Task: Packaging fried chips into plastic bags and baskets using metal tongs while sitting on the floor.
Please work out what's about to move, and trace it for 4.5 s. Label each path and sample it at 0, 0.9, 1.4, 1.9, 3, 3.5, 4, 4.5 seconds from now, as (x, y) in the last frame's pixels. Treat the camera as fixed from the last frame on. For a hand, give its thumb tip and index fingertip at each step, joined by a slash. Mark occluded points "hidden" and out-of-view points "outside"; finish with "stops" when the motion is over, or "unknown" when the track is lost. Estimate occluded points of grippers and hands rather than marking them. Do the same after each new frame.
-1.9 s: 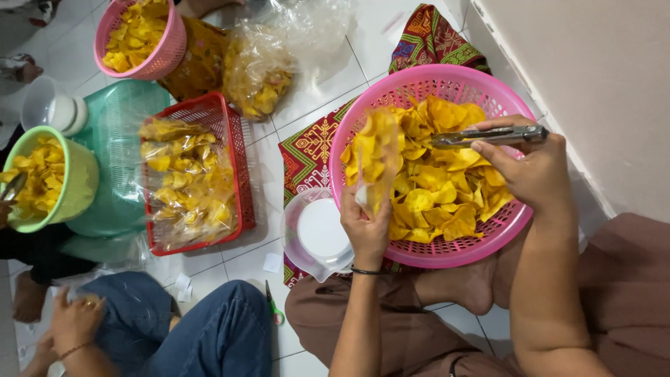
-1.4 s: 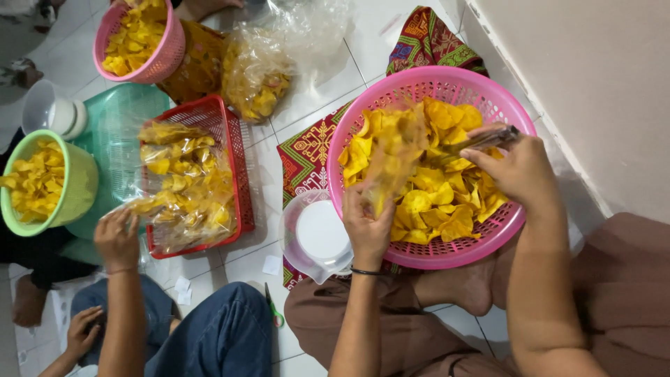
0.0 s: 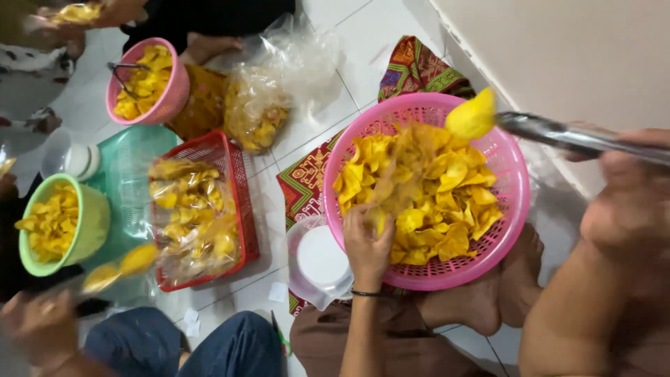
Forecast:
metal tongs: (581, 139) (533, 186) outside outside (459, 121) (462, 123) (510, 131) (476, 152)
small clear plastic bag: (396, 183) (409, 194) (407, 196) (425, 188) (410, 188) (402, 189) (403, 186) (382, 193)
oval yellow chip: (471, 116) (423, 197) hidden hidden hidden hidden hidden hidden
left hand: (389, 218)/(374, 206) (406, 218)/(387, 204) (403, 225)/(387, 207) (422, 214)/(404, 200) (403, 222)/(387, 207) (405, 214)/(393, 204) (401, 218)/(385, 204) (388, 222)/(375, 213)
right hand: (620, 150)/(622, 139) (512, 214)/(524, 173) outside (639, 163)/outside (453, 136)/(440, 103) (452, 132)/(451, 103) (506, 154)/(494, 119) (472, 172)/(455, 153)

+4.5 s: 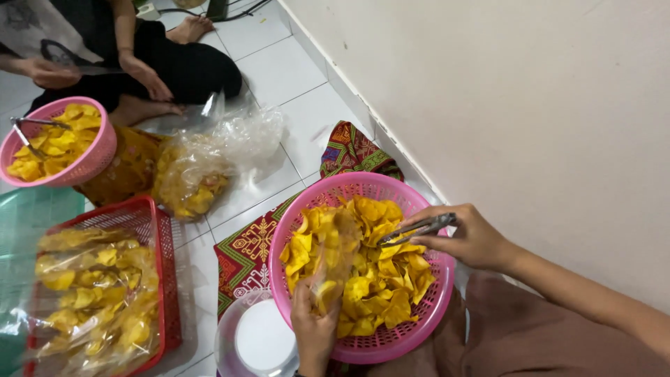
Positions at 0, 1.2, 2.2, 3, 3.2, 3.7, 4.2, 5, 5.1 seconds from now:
metal tongs: (419, 228) (381, 300) (378, 301) (404, 245) (397, 255) (413, 240) (446, 215) (437, 243) (440, 237)
small clear plastic bag: (333, 262) (350, 260) (345, 265) (336, 260) (349, 260) (351, 265) (346, 258) (368, 263) (368, 261)
left hand: (340, 290)/(325, 282) (347, 299)/(334, 282) (350, 295)/(334, 286) (346, 291)/(331, 286) (348, 294)/(332, 282) (351, 295)/(333, 279) (350, 294)/(334, 281) (367, 294)/(351, 278) (368, 296)/(353, 275)
right hand: (417, 245)/(403, 228) (394, 325)/(363, 299) (384, 315)/(371, 290) (385, 260)/(386, 218) (391, 276)/(386, 238) (402, 252)/(400, 235) (427, 235)/(429, 194) (441, 264)/(429, 246) (440, 254)/(431, 242)

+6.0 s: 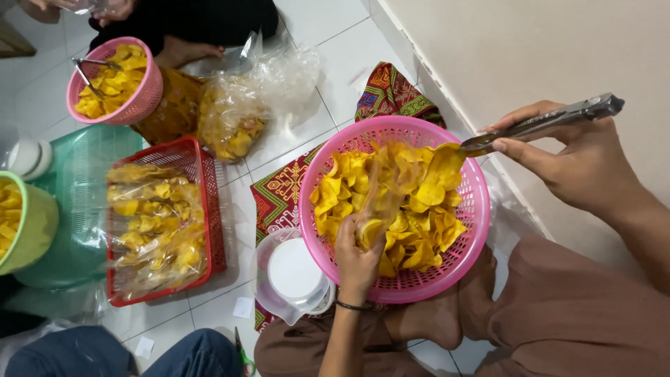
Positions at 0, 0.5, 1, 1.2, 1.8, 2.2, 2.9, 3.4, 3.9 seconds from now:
metal tongs: (539, 126) (491, 155) (474, 174) (504, 143) (562, 151) (548, 196) (544, 214) (554, 127) (502, 136)
small clear plastic bag: (383, 199) (382, 200) (391, 209) (393, 207) (394, 205) (396, 204) (405, 205) (395, 203) (362, 194)
large curved yellow chip: (441, 174) (427, 177) (427, 177) (425, 167) (473, 108) (449, 141) (428, 179) (389, 217) hidden
left hand: (383, 234)/(369, 216) (383, 236)/(368, 220) (389, 238)/(374, 221) (389, 239)/(374, 222) (388, 233)/(371, 218) (389, 232)/(373, 217) (402, 232)/(385, 214) (404, 234)/(381, 206) (392, 232)/(379, 201)
right hand: (502, 147)/(499, 132) (471, 175)/(464, 151) (460, 193)/(444, 172) (481, 157)/(475, 146) (558, 180)/(559, 155) (549, 227)/(512, 209) (541, 233)/(499, 213) (543, 162)/(545, 99) (480, 158)/(475, 127)

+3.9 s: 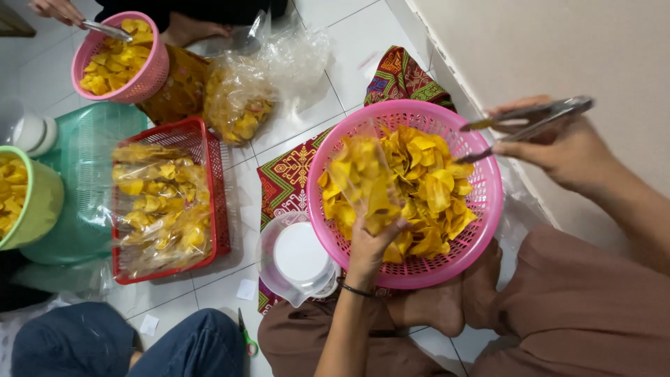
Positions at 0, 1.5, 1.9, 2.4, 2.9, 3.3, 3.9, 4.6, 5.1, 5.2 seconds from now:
metal tongs: (526, 126) (504, 162) (567, 108) (567, 112) (557, 112) (561, 105) (549, 96) (551, 91) (543, 100) (543, 101)
small clear plastic bag: (373, 183) (373, 191) (388, 188) (415, 193) (413, 196) (369, 181) (264, 216) (296, 226) (293, 237) (293, 237)
small yellow chip: hidden hidden (474, 122) (471, 142) (432, 182) hidden hidden hidden hidden hidden
left hand: (403, 223)/(390, 191) (396, 225)/(381, 203) (399, 222)/(371, 194) (405, 226)/(374, 193) (404, 225)/(372, 192) (395, 232)/(394, 205) (290, 238)/(265, 232) (319, 248)/(269, 230) (355, 317)/(318, 286) (357, 315)/(318, 286)
right hand: (500, 149)/(496, 116) (493, 189)/(483, 165) (575, 115)/(572, 79) (591, 106)/(566, 87) (577, 115)/(556, 88) (600, 99)/(581, 67) (592, 89)/(571, 68) (603, 80)/(580, 55) (589, 91)/(568, 67) (589, 93)/(568, 70)

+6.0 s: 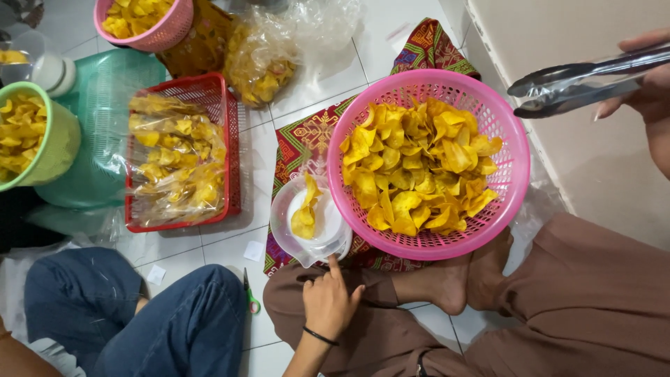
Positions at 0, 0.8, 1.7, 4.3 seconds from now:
metal tongs: (591, 82) (613, 80) (605, 78) (489, 169)
left hand: (360, 286)/(326, 254) (358, 292)/(332, 258) (359, 283)/(349, 288) unknown
right hand: (647, 76)/(626, 46) (643, 82)/(629, 50) (646, 80)/(627, 45) (484, 180)/(476, 170)

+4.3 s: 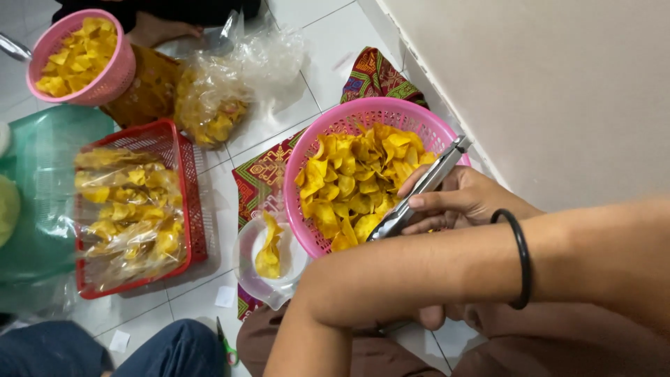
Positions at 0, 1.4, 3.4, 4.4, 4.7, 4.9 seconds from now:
metal tongs: (421, 192) (472, 135) (450, 173) (492, 115) (472, 132) (458, 160)
small clear plastic bag: (269, 244) (269, 244) (350, 197) (362, 203) (338, 201) (345, 198)
long yellow chip: hidden hidden hidden (404, 176) (390, 183) (391, 187)
right hand: (418, 203)/(411, 193) (459, 158)/(449, 118) (448, 200)/(433, 173) (470, 141)/(471, 122) (457, 156)/(455, 133) (453, 187)/(443, 153)

